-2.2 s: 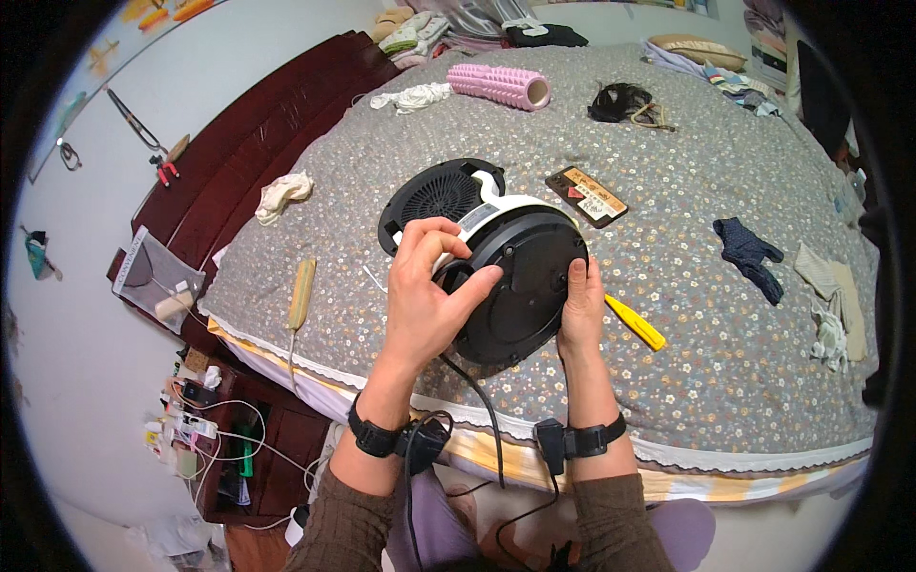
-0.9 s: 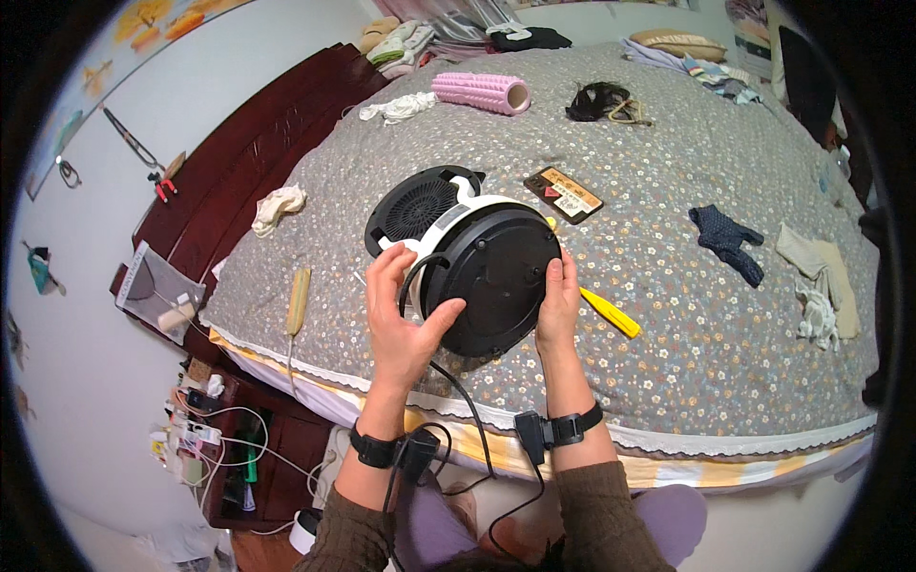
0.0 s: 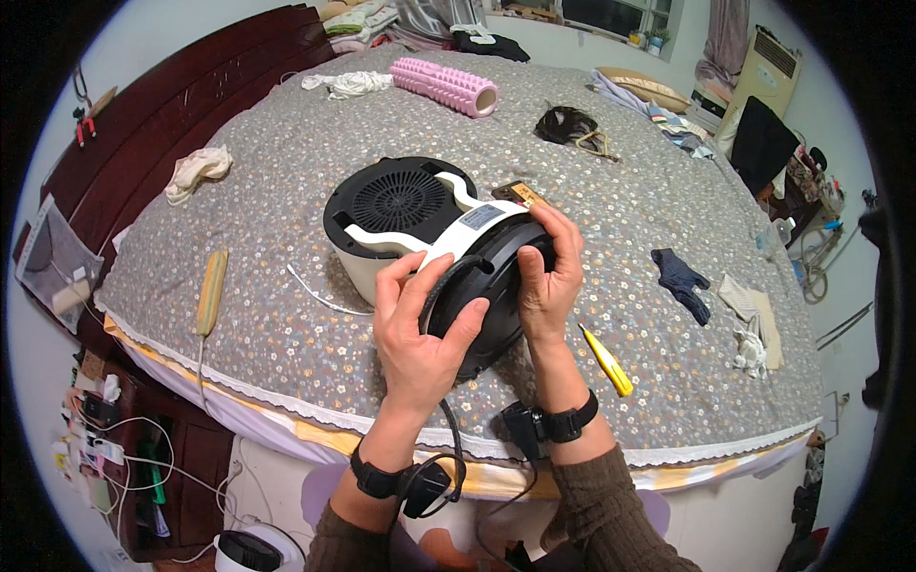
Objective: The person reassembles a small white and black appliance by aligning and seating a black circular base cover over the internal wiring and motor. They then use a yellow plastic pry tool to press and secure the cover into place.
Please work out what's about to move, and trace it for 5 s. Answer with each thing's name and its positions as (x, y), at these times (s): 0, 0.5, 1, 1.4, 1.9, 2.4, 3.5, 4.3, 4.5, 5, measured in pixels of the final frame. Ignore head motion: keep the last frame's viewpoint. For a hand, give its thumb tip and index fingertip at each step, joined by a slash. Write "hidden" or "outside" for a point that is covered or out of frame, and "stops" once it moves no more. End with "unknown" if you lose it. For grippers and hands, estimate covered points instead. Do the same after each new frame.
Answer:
white and black fan with round black base cover: (441, 252) (441, 250) (451, 258) (470, 269) (470, 273) (460, 264) (457, 276) stops
left hand: (482, 307)/(445, 259) (485, 295)/(433, 247) (478, 290)/(433, 245) (453, 280)/(414, 243) (459, 277)/(424, 203) (478, 282)/(433, 220) (429, 314)/(369, 253) (442, 343)/(378, 286) (438, 344)/(387, 294) (435, 339)/(385, 292)
right hand: (513, 250)/(535, 211) (491, 258)/(523, 208) (553, 260)/(558, 221) (537, 293)/(529, 276) (507, 286)/(512, 268) (519, 286)/(507, 270) (516, 296)/(494, 265) (533, 286)/(499, 268) (534, 283)/(497, 265) (537, 278)/(500, 265)

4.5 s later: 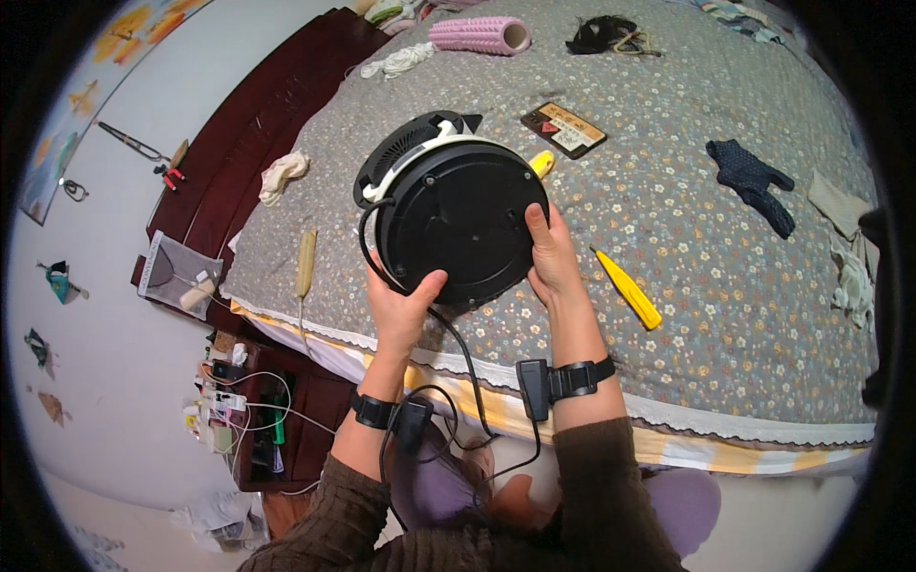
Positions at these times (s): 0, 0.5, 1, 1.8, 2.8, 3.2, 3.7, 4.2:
left hand: (443, 274)/(400, 237) (438, 269)/(395, 235) (449, 270)/(400, 233) (463, 256)/(412, 224) (466, 245)/(421, 218) (466, 245)/(424, 221) stops
right hand: (537, 200)/(517, 191) (552, 196)/(517, 190) (554, 194)/(524, 187) (555, 244)/(554, 211) (550, 234)/(569, 215) (504, 283)/(530, 278) (501, 285)/(522, 275) (482, 205)/(457, 163)

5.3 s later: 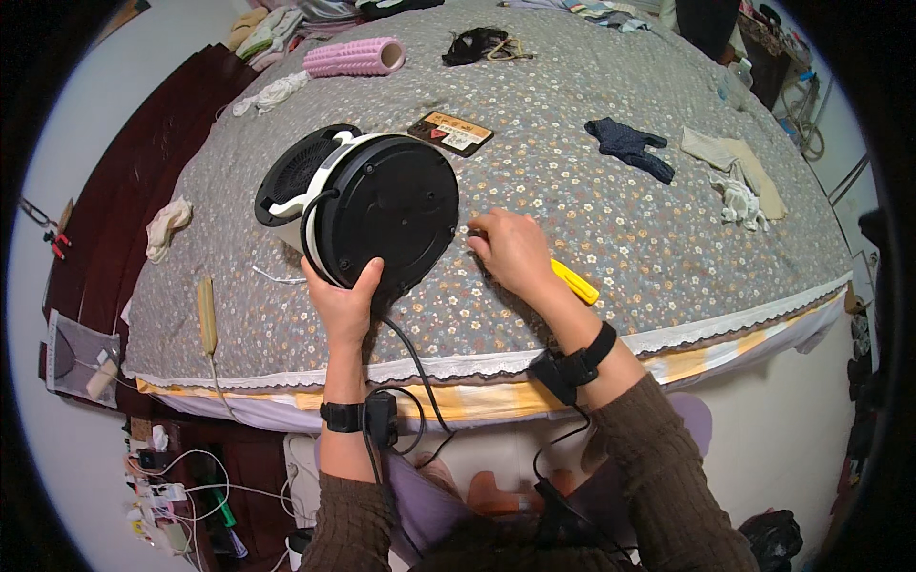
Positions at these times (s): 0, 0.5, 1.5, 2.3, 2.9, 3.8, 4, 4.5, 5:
white and black fan with round black base cover: (366, 202) (367, 201) (362, 203) (362, 208) (360, 207) (346, 220) stops
left hand: (379, 258)/(328, 237) (375, 265)/(324, 235) (382, 261)/(331, 240) (365, 274)/(313, 244) (369, 271)/(318, 241) (351, 295)/(304, 269) (356, 293)/(306, 266) (360, 288)/(316, 260) (360, 284)/(313, 257)
right hand: (468, 246)/(473, 232) (454, 234)/(457, 234) (488, 264)/(493, 266) (448, 161)/(441, 159) (423, 169)/(424, 163) (409, 195)/(394, 176) (414, 191)/(399, 173) (421, 192)/(403, 172) (435, 165)/(418, 159)

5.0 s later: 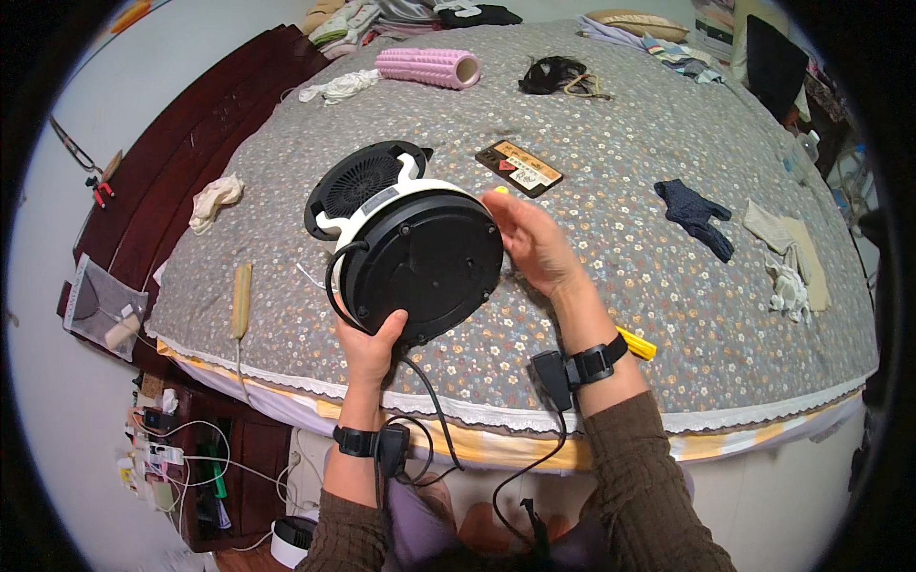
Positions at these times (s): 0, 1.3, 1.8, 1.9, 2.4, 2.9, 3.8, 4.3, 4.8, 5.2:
yellow pointed screwdriver tool: (635, 343) (549, 278) (542, 271) (541, 270) (537, 264) (531, 258) (519, 242) (530, 249) (533, 247) (520, 243)
right hand: (502, 206)/(484, 193) (553, 287)/(561, 264) (546, 281)/(555, 260) (545, 280)/(553, 259) (540, 270)/(551, 257) (529, 252)/(546, 241) (530, 249)/(548, 248) (528, 251)/(547, 237) (514, 248)/(533, 237) (527, 249)/(536, 239)

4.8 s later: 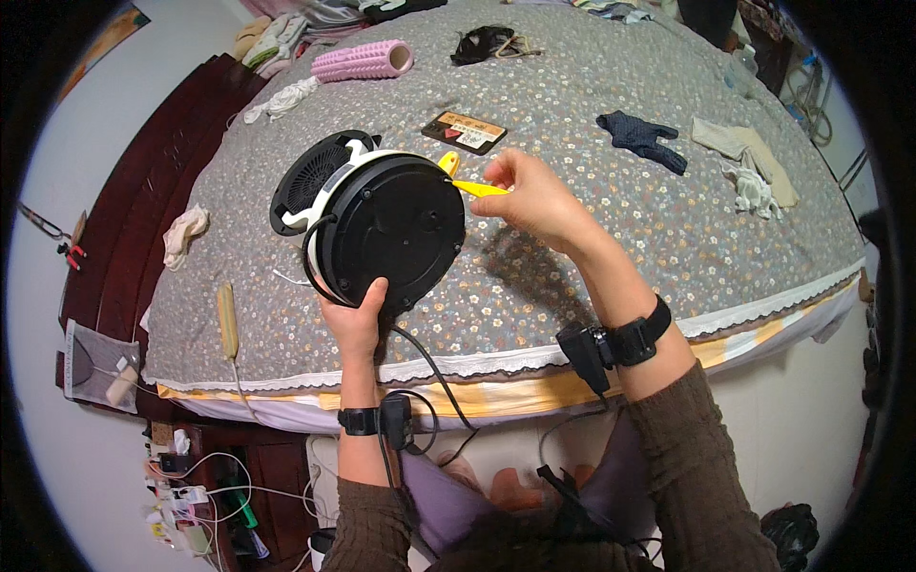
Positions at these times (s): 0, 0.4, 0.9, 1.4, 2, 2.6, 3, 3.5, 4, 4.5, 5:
yellow pointed screwdriver tool: (485, 190) (471, 188) (484, 195) (463, 191) (458, 186) (457, 186) (460, 191) (479, 191) (472, 190) (467, 189) (475, 186)

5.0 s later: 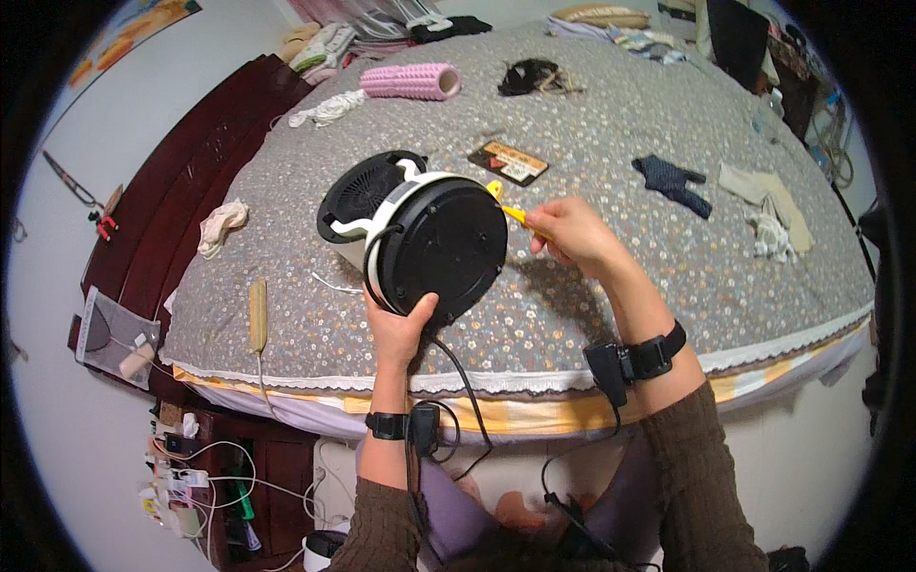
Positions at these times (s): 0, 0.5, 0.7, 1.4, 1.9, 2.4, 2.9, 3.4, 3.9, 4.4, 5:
yellow pointed screwdriver tool: (518, 216) (522, 218) (526, 228) (477, 223) (471, 222) (474, 223) (472, 223) (469, 223) (468, 223) (469, 225) (482, 236)
right hand: (525, 221)/(525, 232) (525, 226)/(540, 220) (519, 213)/(529, 229) (492, 227)/(494, 222) (487, 220)/(487, 213) (491, 221)/(488, 221) (488, 222)/(488, 220) (485, 222)/(486, 214) (484, 223)/(485, 215) (485, 224)/(486, 219) (479, 247)/(488, 223)

